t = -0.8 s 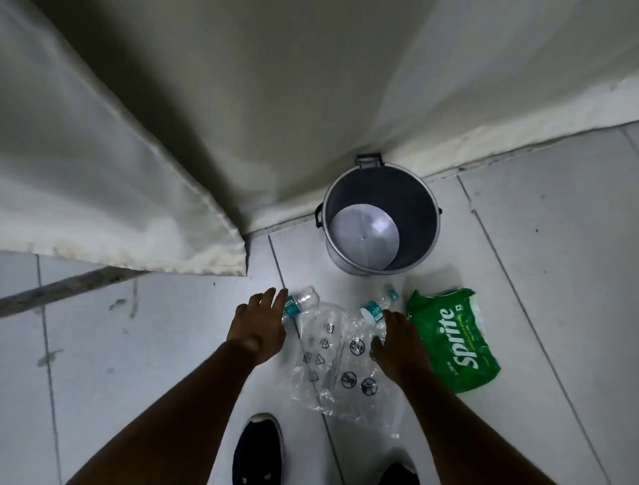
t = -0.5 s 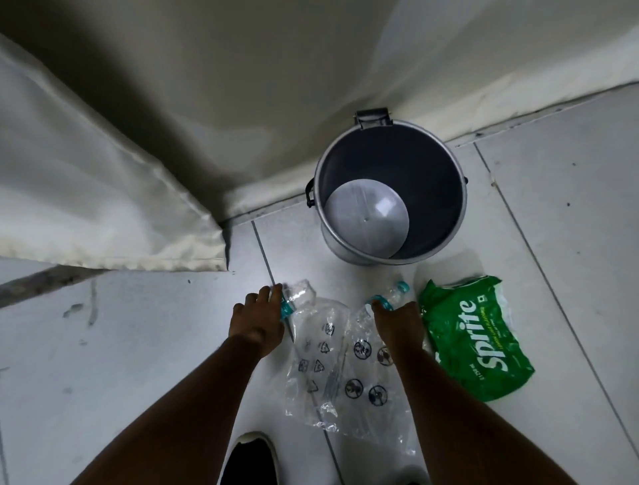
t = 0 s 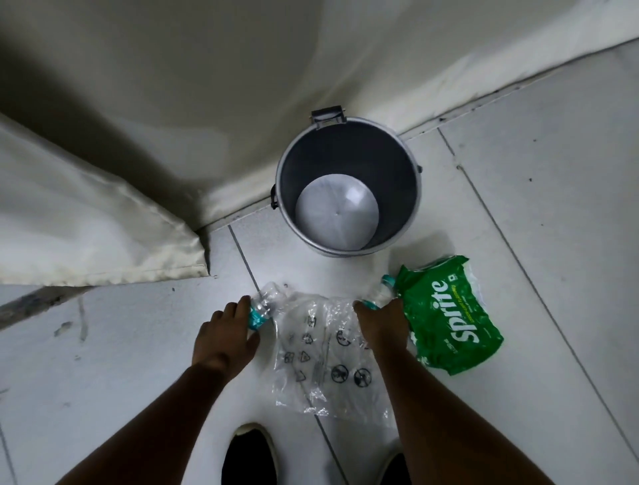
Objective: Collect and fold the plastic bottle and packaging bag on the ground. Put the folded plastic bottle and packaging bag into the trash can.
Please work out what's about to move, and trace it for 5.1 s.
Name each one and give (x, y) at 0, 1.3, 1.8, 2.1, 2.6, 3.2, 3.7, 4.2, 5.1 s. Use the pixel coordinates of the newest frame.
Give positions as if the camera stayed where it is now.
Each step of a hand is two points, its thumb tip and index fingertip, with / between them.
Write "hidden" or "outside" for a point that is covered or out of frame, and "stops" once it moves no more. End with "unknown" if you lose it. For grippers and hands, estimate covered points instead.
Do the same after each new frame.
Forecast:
small clear plastic bottle with teal label: (262, 310) (463, 298) (463, 308) (463, 313) (332, 345) (330, 350) (332, 353) (333, 358) (364, 165)
small clear plastic bottle with teal label: (376, 297) (475, 324) (479, 327) (487, 326) (357, 346) (359, 354) (356, 358) (361, 360) (414, 163)
green Sprite packaging bag: (449, 314) (449, 314) (456, 326) (466, 334) (341, 361) (341, 364) (340, 363) (345, 366) (388, 176)
clear plastic bag with printed symbols: (329, 357) (329, 357) (329, 357) (329, 357) (329, 357) (329, 357) (329, 357) (351, 315) (381, 127)
left hand: (258, 335)/(248, 302) (452, 313)/(468, 268) (448, 329)/(470, 283) (455, 340)/(458, 287) (344, 367)/(314, 327) (341, 366)/(313, 319) (347, 368)/(306, 311) (348, 377)/(324, 320) (395, 189)/(326, 109)
right hand: (356, 302)/(387, 304) (451, 324)/(506, 327) (451, 339)/(497, 330) (461, 344)/(510, 323) (351, 368)/(379, 335) (344, 367)/(380, 337) (340, 365)/(389, 328) (337, 370)/(376, 335) (387, 188)/(443, 112)

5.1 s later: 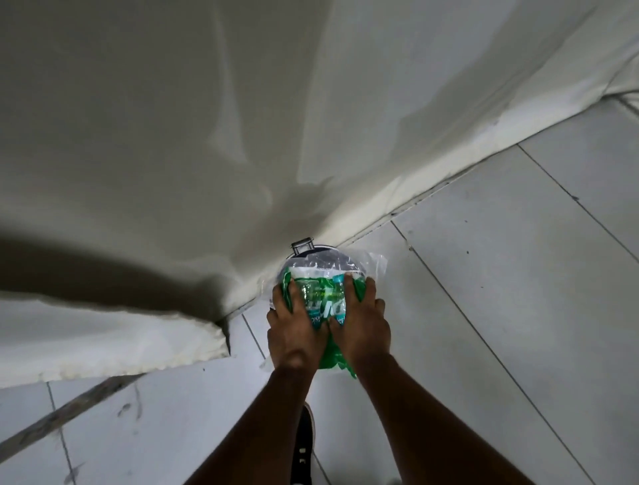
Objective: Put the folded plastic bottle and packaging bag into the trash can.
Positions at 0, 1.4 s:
small clear plastic bottle with teal label: (313, 306) (309, 277)
small clear plastic bottle with teal label: (339, 302) (323, 275)
green Sprite packaging bag: (326, 312) (314, 282)
clear plastic bag with printed symbols: (329, 264) (313, 250)
left hand: (331, 318)/(289, 280) (318, 281)/(299, 268)
right hand: (328, 316)/(352, 272) (316, 281)/(333, 258)

